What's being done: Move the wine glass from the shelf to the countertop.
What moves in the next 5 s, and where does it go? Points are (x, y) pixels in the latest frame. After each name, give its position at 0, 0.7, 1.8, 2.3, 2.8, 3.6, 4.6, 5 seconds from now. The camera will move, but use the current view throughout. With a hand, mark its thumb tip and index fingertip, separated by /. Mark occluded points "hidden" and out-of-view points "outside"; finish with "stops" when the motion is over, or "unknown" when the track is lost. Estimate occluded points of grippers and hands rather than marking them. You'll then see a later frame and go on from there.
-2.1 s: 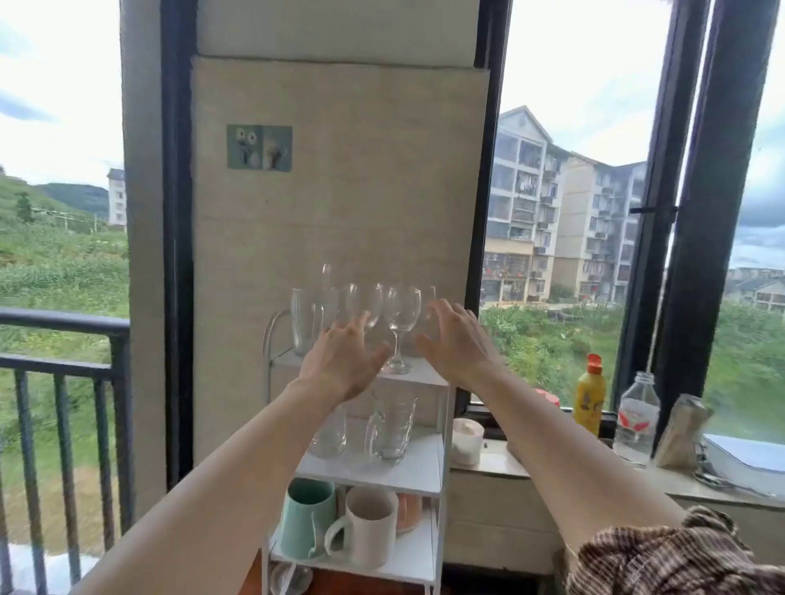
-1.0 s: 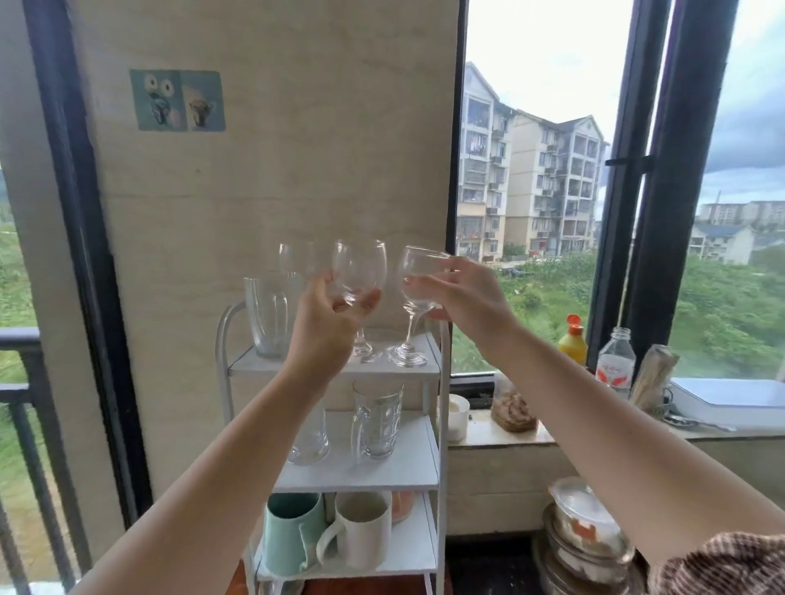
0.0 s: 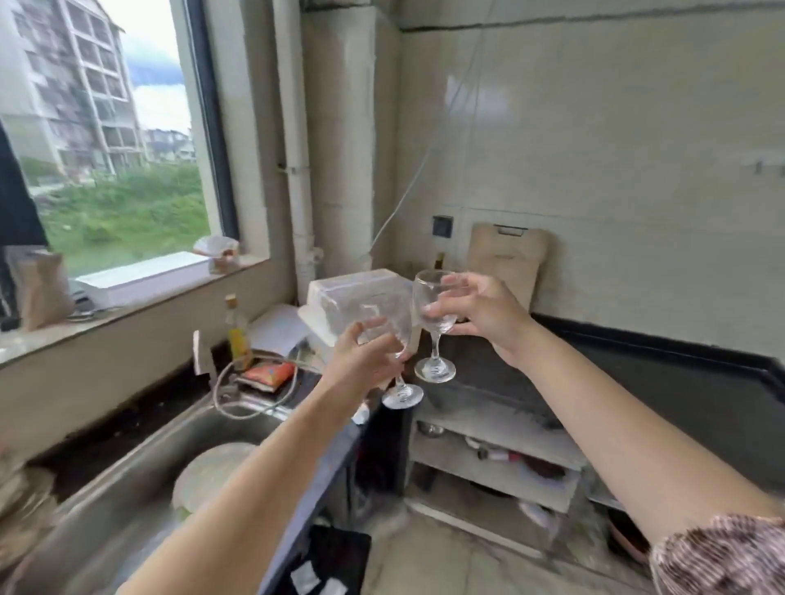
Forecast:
small wine glass: (390, 353) (585, 326) stops
small wine glass: (435, 319) (631, 323) (610, 329) (604, 327) (606, 320) hidden hidden hidden
left hand: (400, 344)/(393, 323) (601, 315)/(587, 313) (596, 325)/(584, 317) (594, 324)/(582, 317) (583, 316)/(570, 309) (458, 334)/(445, 326) outside unknown
right hand: (422, 310)/(435, 284) (625, 316)/(633, 303) (609, 327)/(613, 320) (602, 326)/(605, 317) (604, 313)/(608, 308) (472, 320)/(466, 317) outside outside

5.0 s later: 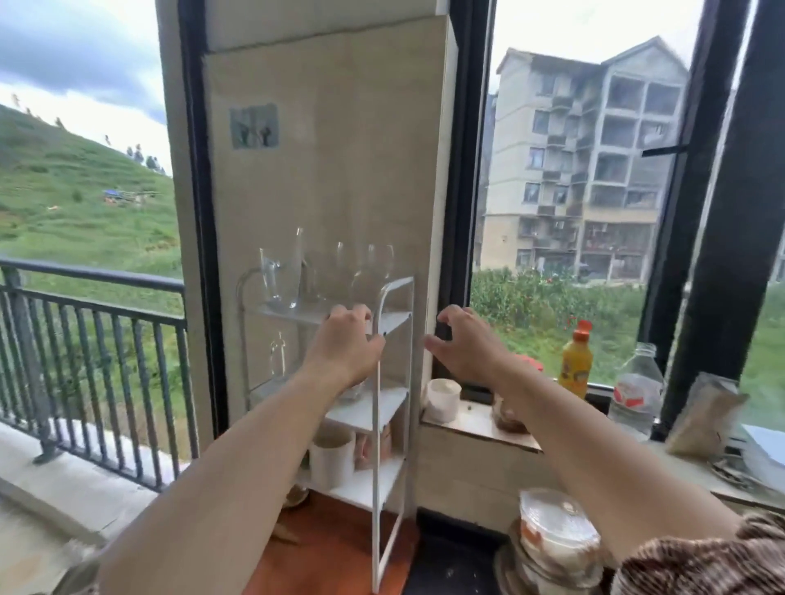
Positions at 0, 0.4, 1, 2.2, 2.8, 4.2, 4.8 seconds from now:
small wine glass: (348, 267) (348, 267) (350, 270) (708, 443) hidden hidden hidden
small wine glass: (380, 269) (380, 269) (376, 271) outside hidden hidden hidden
left hand: (377, 333)/(367, 315) (347, 269)/(330, 253) (362, 268)/(349, 253) (770, 476)/(687, 367) unknown
right hand: (422, 335)/(439, 317) (382, 263)/(405, 255) (367, 260)/(386, 259) outside unknown

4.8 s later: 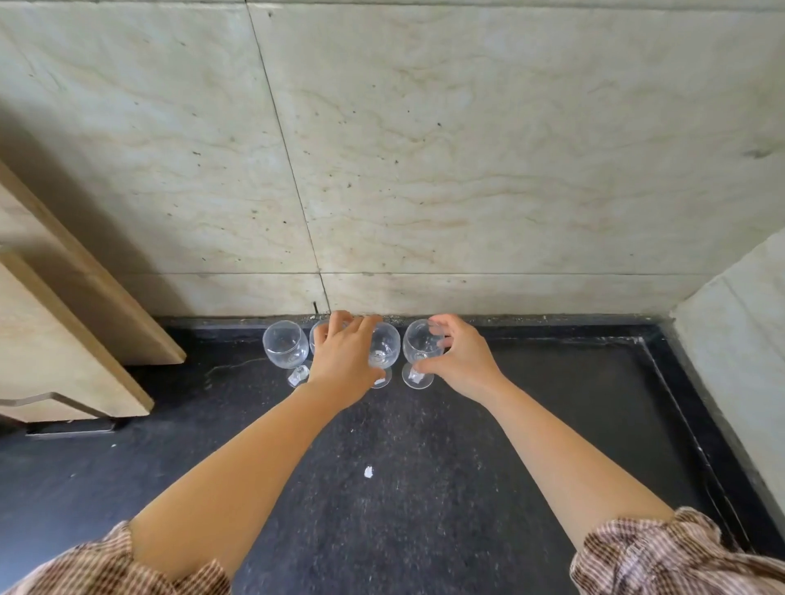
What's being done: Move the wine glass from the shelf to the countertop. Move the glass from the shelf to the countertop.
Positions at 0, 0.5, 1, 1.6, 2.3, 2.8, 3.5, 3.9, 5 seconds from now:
left hand: (381, 364)/(380, 315) (377, 359)/(372, 311) (375, 362)/(368, 305) (123, 446)/(119, 395) unknown
right hand: (413, 365)/(426, 321) (407, 365)/(416, 322) (404, 367)/(417, 322) (185, 446)/(203, 390) unknown

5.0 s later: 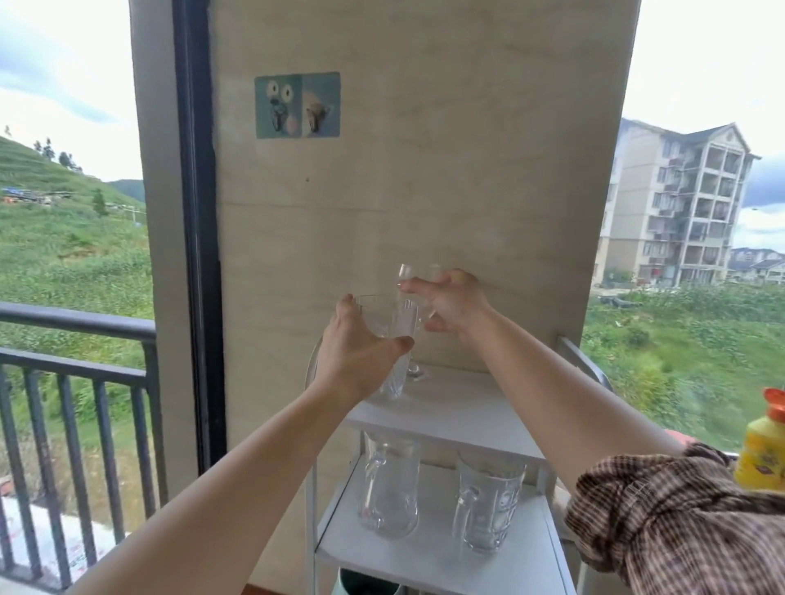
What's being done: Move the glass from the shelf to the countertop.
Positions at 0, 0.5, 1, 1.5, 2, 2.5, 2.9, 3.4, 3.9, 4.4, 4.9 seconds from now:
ribbed glass mug: (380, 347) (433, 313) outside hidden hidden hidden hidden hidden hidden hidden hidden
large wine glass: (417, 312) (526, 308) hidden hidden hidden hidden hidden hidden hidden hidden hidden
left hand: (409, 334)/(353, 293) (478, 302)/(393, 245) unknown
right hand: (396, 281)/(425, 284) (508, 266)/(532, 282) unknown

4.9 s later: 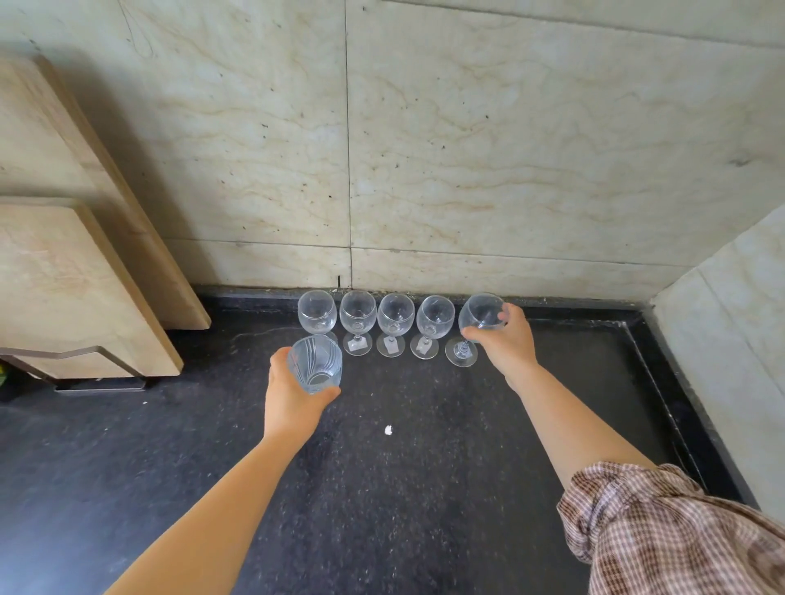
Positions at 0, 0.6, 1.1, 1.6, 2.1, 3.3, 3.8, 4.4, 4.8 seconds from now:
left hand: (340, 387)/(304, 352) (239, 422)/(227, 404) unknown
right hand: (462, 329)/(494, 305) (326, 392)/(341, 378) unknown

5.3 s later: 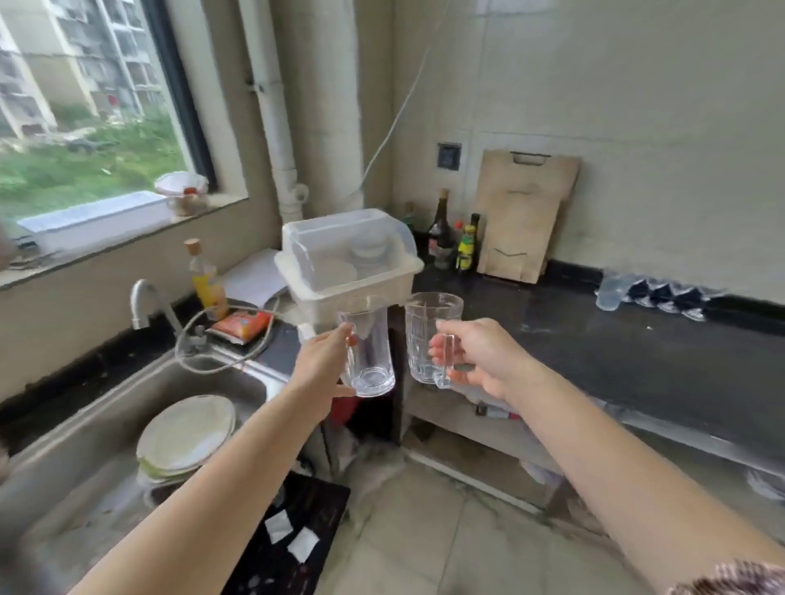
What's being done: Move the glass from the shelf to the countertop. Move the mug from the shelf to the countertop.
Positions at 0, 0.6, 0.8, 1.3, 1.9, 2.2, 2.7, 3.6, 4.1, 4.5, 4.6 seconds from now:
smooth glass mug: (367, 350) (590, 263) (634, 267) (693, 267) (679, 266) (672, 269) (670, 271) (681, 266) hidden hidden hidden
patterned glass mug: (434, 339) (642, 266) (686, 266) (728, 265) (703, 278) (699, 278) (698, 278) (713, 269) hidden hidden hidden
left hand: (350, 323)/(358, 337) (570, 263)/(575, 272) (613, 267)/(617, 278) (665, 282)/(673, 289) (660, 291)/(664, 292) (655, 292)/(651, 294) (653, 290)/(648, 299) (547, 272)/(535, 272) (346, 385)/(315, 390) outside outside
right hand: (435, 325)/(430, 344) (634, 280)/(627, 290) (676, 279)/(669, 288) (713, 289)/(710, 294) (690, 305)/(681, 312) (684, 307)/(675, 312) (682, 306)/(675, 313) (577, 279)/(570, 275) (383, 368)/(366, 348) (77, 538)/(48, 503) outside

